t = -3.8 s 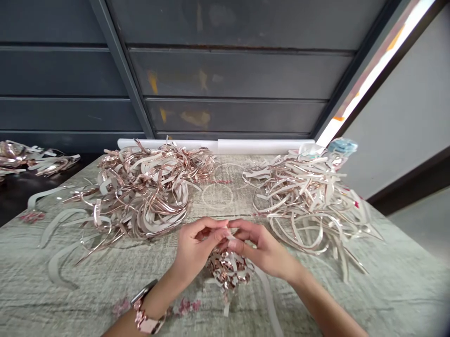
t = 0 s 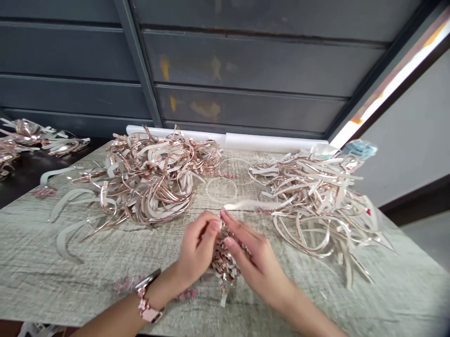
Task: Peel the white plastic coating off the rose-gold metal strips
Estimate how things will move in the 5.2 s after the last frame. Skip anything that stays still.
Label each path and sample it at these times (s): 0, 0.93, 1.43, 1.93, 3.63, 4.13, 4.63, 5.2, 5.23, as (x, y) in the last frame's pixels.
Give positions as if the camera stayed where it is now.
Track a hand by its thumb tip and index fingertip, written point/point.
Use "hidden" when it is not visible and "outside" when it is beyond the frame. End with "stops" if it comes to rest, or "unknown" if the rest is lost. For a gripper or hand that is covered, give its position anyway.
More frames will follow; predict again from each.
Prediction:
white-coated rose-gold strip: (245, 204) (258, 227) (257, 210) (255, 247) (259, 248) (263, 237) (272, 245) (288, 244) (289, 244)
left hand: (210, 212)/(212, 226) (246, 266)/(239, 276) (258, 275)/(252, 285) (256, 263)/(246, 278) (241, 233)/(242, 247) (258, 260)/(255, 283) (271, 281)/(268, 309) (280, 296)/(270, 321) (279, 295)/(270, 320)
right hand: (231, 235)/(222, 212) (236, 300)/(230, 213) (260, 268)/(237, 220) (273, 228)/(248, 197) (266, 257)/(235, 206) (263, 227)/(244, 200) (294, 224)/(255, 191) (304, 203)/(293, 184) (304, 201)/(294, 183)

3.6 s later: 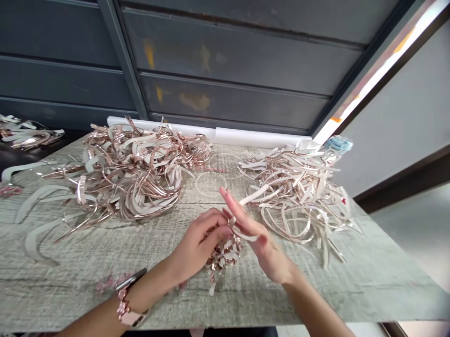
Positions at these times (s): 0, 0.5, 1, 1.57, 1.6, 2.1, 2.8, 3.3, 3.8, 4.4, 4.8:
white-coated rose-gold strip: (247, 237) (252, 227) (260, 234) (275, 233) (276, 233) (283, 223) (256, 210) (260, 220) (267, 224) (273, 225) (261, 226)
left hand: (231, 224)/(231, 238) (246, 249)/(242, 270) (258, 267)/(255, 293) (265, 281)/(256, 305) (265, 280)/(256, 304) (244, 265)/(245, 271) (238, 244)/(234, 254) (246, 252)/(237, 270) (253, 259)/(243, 277) (239, 240)/(235, 249) (243, 252)/(246, 275)
right hand: (254, 244)/(224, 198) (251, 216)/(234, 192) (280, 213)/(245, 183) (290, 193)/(281, 176) (291, 192)/(282, 175) (298, 185)/(282, 164) (248, 253)/(220, 205) (266, 220)/(247, 187) (291, 194)/(262, 173) (295, 220)/(252, 183) (267, 220)/(235, 186)

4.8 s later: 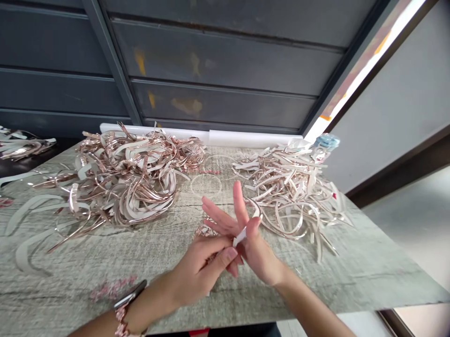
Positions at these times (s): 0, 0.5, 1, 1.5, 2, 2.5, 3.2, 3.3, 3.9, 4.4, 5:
white-coated rose-gold strip: (250, 223) (267, 218) (285, 207) (273, 224) (259, 220) (241, 214) (241, 205) (241, 206) (240, 209) (241, 208) (239, 204)
left hand: (235, 249)/(238, 271) (243, 266)/(231, 281) (235, 262)/(241, 255) (213, 221)/(223, 226) (233, 246)/(234, 229) (223, 238)/(221, 238) (213, 221)/(218, 219) stops
right hand: (254, 216)/(225, 186) (281, 187)/(259, 164) (322, 180)/(299, 156) (225, 224)/(207, 211) (220, 224)/(211, 200) (244, 219)/(218, 204) (232, 208)/(218, 194) (231, 209)/(216, 196) (233, 212)/(219, 204) (232, 211)/(218, 204) (232, 207)/(219, 201)

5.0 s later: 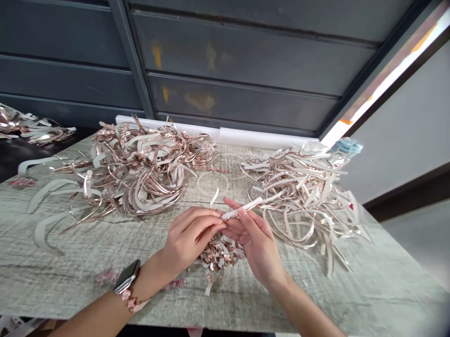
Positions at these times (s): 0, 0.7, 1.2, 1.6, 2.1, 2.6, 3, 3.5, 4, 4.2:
white-coated rose-gold strip: (247, 207) (247, 209) (248, 209) (246, 210) (247, 208) (331, 172) hidden hidden hidden hidden
left hand: (221, 224)/(222, 222) (220, 222)/(222, 224) (220, 228)/(220, 227) (219, 229)/(220, 227) (220, 231)/(220, 232) (227, 233)/(228, 240) (222, 222)/(215, 232) (225, 225)/(222, 227) (225, 229)/(219, 233) (226, 233)/(223, 228)
right hand: (240, 209)/(226, 202) (235, 212)/(221, 205) (239, 211)/(224, 204) (245, 208)/(232, 199) (264, 197)/(253, 191) (370, 153)/(327, 155) (331, 129)/(331, 129) (230, 145)/(232, 140) (163, 188)/(166, 182) (162, 187)/(164, 181)

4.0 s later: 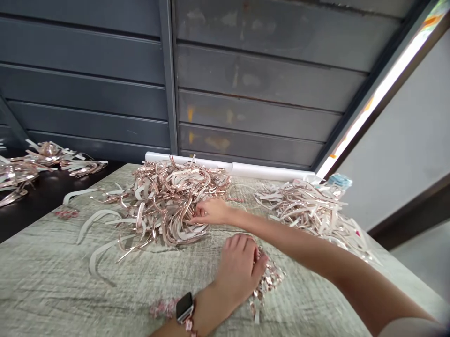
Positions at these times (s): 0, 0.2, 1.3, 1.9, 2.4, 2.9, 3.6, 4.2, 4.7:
white-coated rose-gold strip: hidden hidden (194, 200) (202, 185) (254, 168) (309, 248) (292, 292) (299, 300) (233, 208)
left hand: (262, 255)/(258, 259) (263, 259)/(259, 255) (262, 259)/(264, 256) (273, 257)/(275, 253) (240, 170)/(242, 161) (257, 196)/(267, 188) (251, 235)/(250, 244) (249, 234)/(244, 237) (224, 216)/(225, 232)
right hand: (197, 218)/(196, 212) (194, 217)/(194, 211) (195, 209)/(196, 204) (206, 187)/(203, 192) (255, 166)/(247, 178) (264, 199)/(255, 207) (255, 236)/(248, 245) (255, 240)/(249, 251) (289, 234)/(280, 221)

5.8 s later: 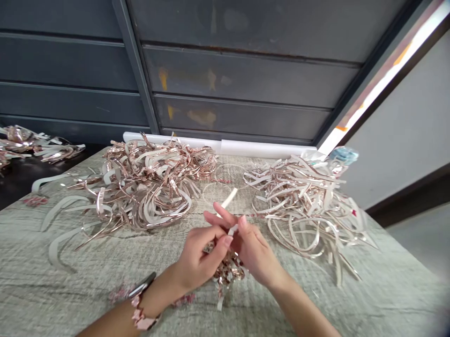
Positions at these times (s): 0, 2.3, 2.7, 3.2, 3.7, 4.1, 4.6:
white-coated rose-gold strip: (231, 208) (259, 253) (275, 239) (264, 246) (260, 245) (250, 230) (251, 239)
left hand: (229, 237)/(226, 256) (257, 280)/(249, 303) (254, 272)/(242, 293) (194, 240)/(209, 253) (242, 247)/(232, 258) (236, 255)/(233, 268) (246, 256)/(242, 272)
right hand: (240, 216)/(211, 205) (282, 212)/(257, 186) (289, 195)/(265, 179) (283, 195)/(251, 180) (278, 205)/(230, 190) (241, 267)/(211, 215) (263, 216)/(231, 194)

